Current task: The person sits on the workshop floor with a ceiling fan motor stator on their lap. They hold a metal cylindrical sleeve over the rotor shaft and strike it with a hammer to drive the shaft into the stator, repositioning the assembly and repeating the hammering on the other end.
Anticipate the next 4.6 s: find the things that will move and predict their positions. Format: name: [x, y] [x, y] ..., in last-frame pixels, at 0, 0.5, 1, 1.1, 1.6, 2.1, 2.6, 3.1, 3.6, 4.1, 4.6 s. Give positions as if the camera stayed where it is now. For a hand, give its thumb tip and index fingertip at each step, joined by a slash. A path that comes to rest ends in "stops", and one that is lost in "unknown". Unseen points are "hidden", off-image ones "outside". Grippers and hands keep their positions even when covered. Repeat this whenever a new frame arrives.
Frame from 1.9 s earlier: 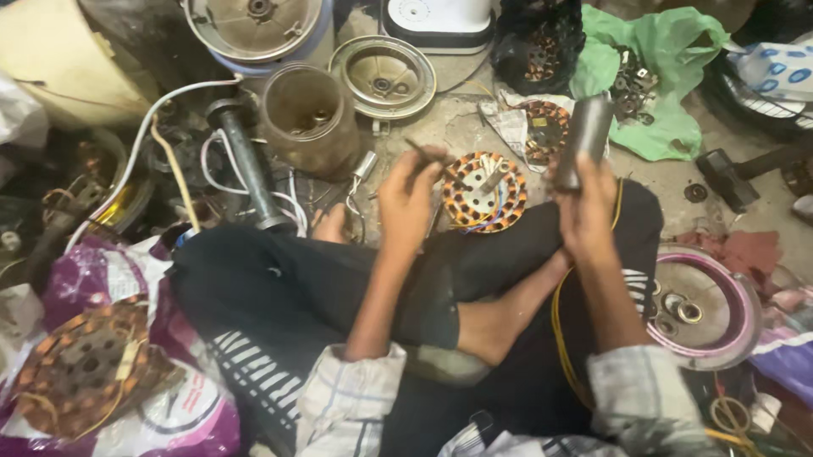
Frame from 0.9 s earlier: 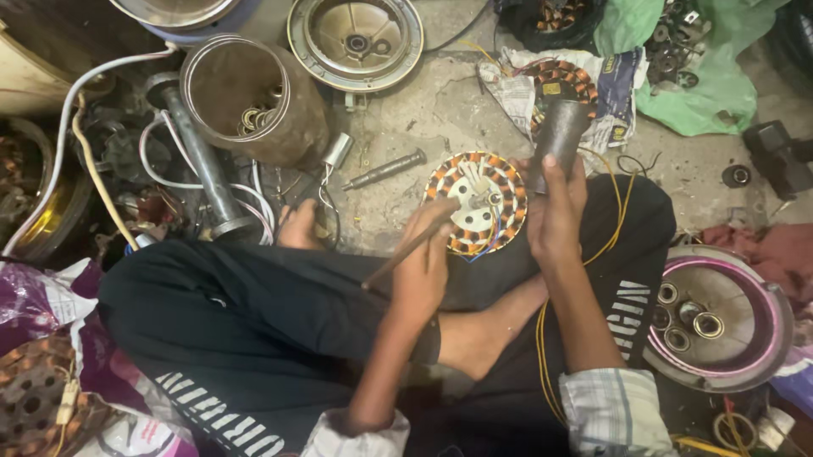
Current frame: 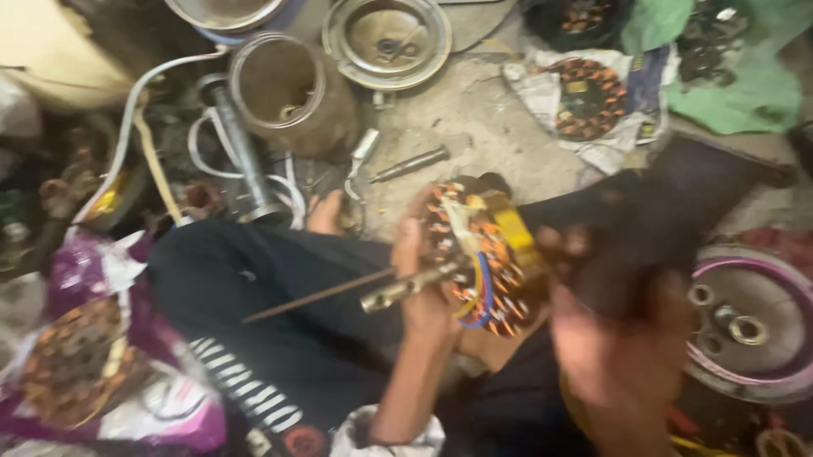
copper-wound fan stator with shaft: [483, 258] [482, 365] outside outside outside outside outside outside outside outside outside
dark cylindrical metal sleeve: [667, 222] [722, 338] hidden hidden hidden [565, 343] stops
long thin rusty rod: [333, 292] [386, 314] [398, 308] [393, 314] [380, 340] [342, 370] [358, 350] [368, 349] [362, 371] [380, 393] [394, 366]
left hand: [413, 225]/[435, 189] [439, 283]/[487, 237] outside/[572, 427] outside/[598, 424] outside [475, 432]/[489, 399] [466, 422]/[499, 406] [471, 415]/[504, 404] [514, 431]/[538, 407] [367, 395]/[392, 398] [376, 401]/[414, 346]
right hand: [675, 286]/[631, 227] [700, 377]/[671, 313] [571, 362]/[597, 320] [546, 373]/[567, 329] [528, 406]/[539, 365] outside/[517, 432] outside/[518, 423] [531, 426]/[509, 448] [601, 413]/[525, 359] [566, 432]/[534, 412] [568, 423]/[538, 402]

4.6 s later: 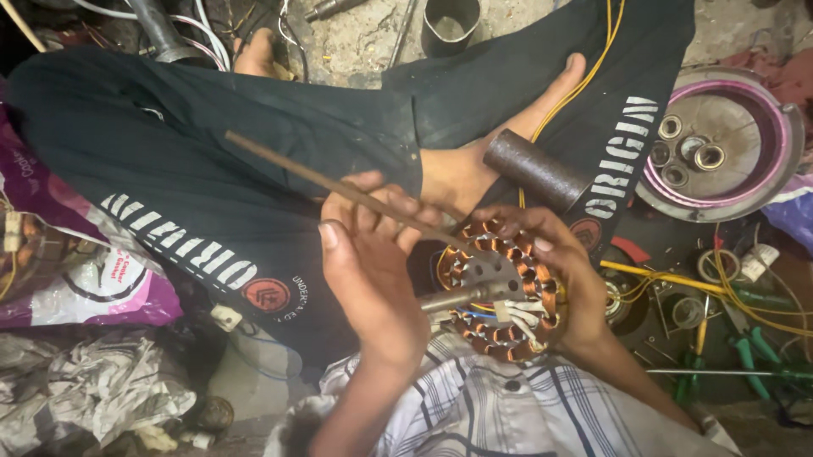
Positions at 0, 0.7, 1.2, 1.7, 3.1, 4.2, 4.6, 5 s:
copper-wound fan stator with shaft: [499, 289] [500, 287] [500, 287] [498, 283] [502, 282] [435, 275] [441, 281] [453, 284]
long thin rusty rod: [349, 192] [335, 222] [354, 182] [351, 201] hidden [376, 283] [383, 292] [398, 299]
left hand: [330, 223]/[371, 176] [323, 228]/[372, 222] [328, 182]/[388, 175] [320, 211]/[382, 201] [230, 174]/[266, 179] [374, 306]/[375, 306] [378, 315]/[373, 322] [393, 317]/[390, 318]
right hand: [537, 246]/[507, 235] [542, 248]/[511, 232] [542, 240]/[509, 225] [541, 243]/[508, 224] [569, 226]/[499, 197] [469, 261]/[453, 243] [458, 266]/[456, 246] [452, 240]/[447, 276]

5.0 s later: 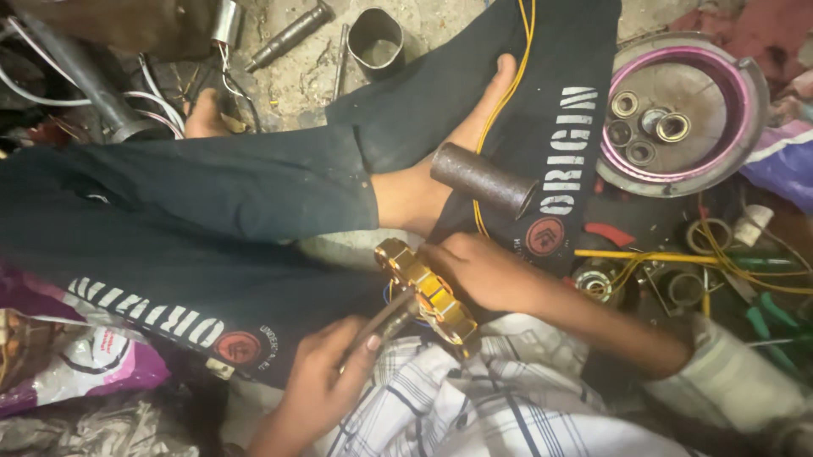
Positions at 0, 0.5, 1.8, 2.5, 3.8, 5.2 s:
copper-wound fan stator with shaft: [429, 297] [437, 295] [461, 309] [467, 291] [396, 6] [369, 20]
long thin rusty rod: [377, 321] [381, 311] [465, 411] hidden outside hidden
left hand: [373, 341]/[372, 341] [376, 332]/[376, 339] [412, 426]/[429, 388] [430, 329]/[438, 307] outside [502, 144]/[526, 75]
right hand: [419, 254]/[424, 290] [455, 268]/[443, 260] [467, 260]/[459, 265] [463, 287]/[458, 274] [417, 10]/outside [367, 93]/[370, 58]

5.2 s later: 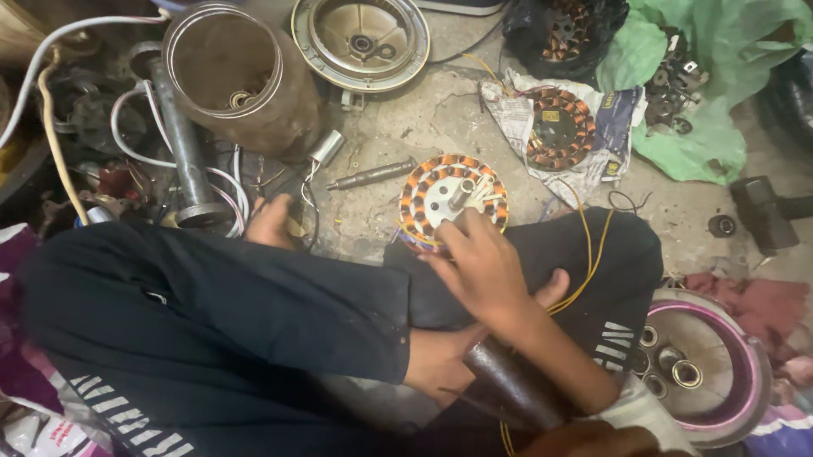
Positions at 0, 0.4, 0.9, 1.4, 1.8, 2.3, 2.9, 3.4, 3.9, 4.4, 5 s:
copper-wound fan stator with shaft: [453, 203] [455, 209] [452, 224] [454, 225] [455, 220] [454, 217] [442, 204] [438, 199] [438, 194] [446, 210] [455, 215]
long thin rusty rod: hidden hidden [514, 287] [514, 277] [512, 284] [567, 299] [579, 196] [549, 218] [526, 237] [286, 232] [377, 233]
left hand: [571, 401]/[612, 359] [639, 449]/[700, 408] [590, 418]/[639, 380] [597, 388]/[617, 372] [570, 398]/[609, 387] [592, 339]/[625, 321] [546, 213]/[548, 198] [532, 225]/[526, 207] [511, 244]/[516, 225] [390, 236]/[379, 213] [392, 192]/[404, 188]
right hand: [429, 256]/[444, 232] [517, 211]/[520, 213] [518, 223]/[518, 220] [520, 221]/[520, 221] [519, 219]/[519, 219] [518, 215]/[520, 212] [522, 222]/[524, 207] [508, 220]/[504, 205] [500, 213]/[500, 206] [480, 211]/[487, 185] [496, 212]/[494, 191]

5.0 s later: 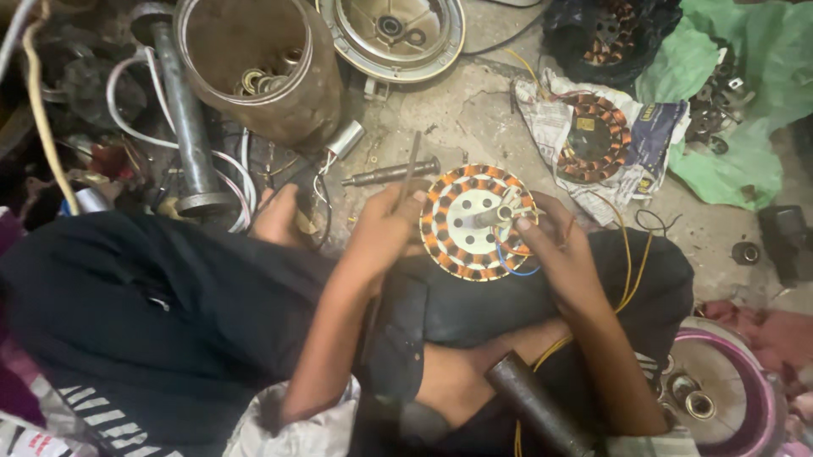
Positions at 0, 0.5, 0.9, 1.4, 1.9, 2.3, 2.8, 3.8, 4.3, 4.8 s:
copper-wound fan stator with shaft: [478, 222] [477, 223] [479, 228] [506, 238] [561, 271] [609, 266] [667, 271] [753, 342] [743, 320] [713, 298]
long thin rusty rod: [394, 235] [394, 244] [396, 245] [417, 224] [502, 246] [422, 174] [409, 195] [433, 191] [464, 156] hidden
short wide steel pipe piece: hidden hidden hidden hidden [469, 220] [469, 220] [446, 215] [464, 203] [499, 170] [507, 176]
left hand: [414, 193]/[425, 189] [421, 193]/[433, 186] [422, 198]/[435, 195] [441, 215]/[458, 201] [531, 246]/[556, 236] [452, 181]/[452, 176] [432, 217]/[414, 208] [447, 204]/[437, 202] [487, 163]/[469, 157] [533, 286]/[522, 279]
right hand: [522, 223]/[520, 200] [524, 228]/[527, 201] [525, 229]/[525, 203] [556, 240]/[554, 211] [583, 241]/[561, 227] [628, 252]/[587, 212] [631, 255]/[620, 251] [680, 293]/[703, 277] [673, 275]/[694, 262] [656, 266]/[654, 285]

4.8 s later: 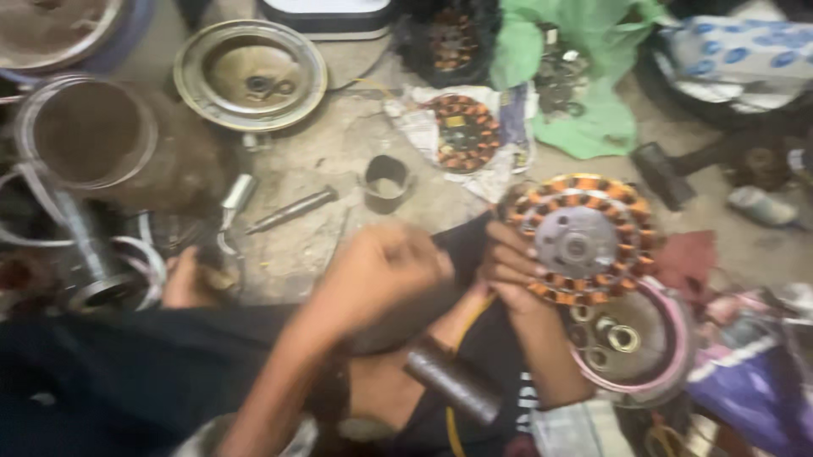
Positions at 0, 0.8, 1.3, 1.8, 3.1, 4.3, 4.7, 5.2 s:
copper-wound fan stator with shaft: [581, 239] [543, 229] [496, 239] [474, 244] [532, 216] [404, 177] [397, 183] [405, 189]
dark cylindrical metal sleeve: [453, 382] [454, 271] [459, 266] [450, 263] [424, 324] stops
long thin rusty rod: hidden hidden hidden [422, 225] [289, 213] [358, 258] [345, 258] [349, 263]
left hand: [427, 275]/[420, 272] [464, 310]/[442, 251] [462, 299]/[451, 233] [460, 285]/[431, 255] [298, 179]/[318, 144] [351, 213]/[363, 181] [342, 214]/[355, 188] [344, 218]/[357, 196]
right hand: [530, 225]/[534, 243] [521, 213]/[481, 190] [492, 222]/[475, 180] [472, 211]/[444, 189] [504, 216]/[484, 199] [411, 149]/[418, 144] [411, 155]/[417, 140] [413, 156]/[419, 145]

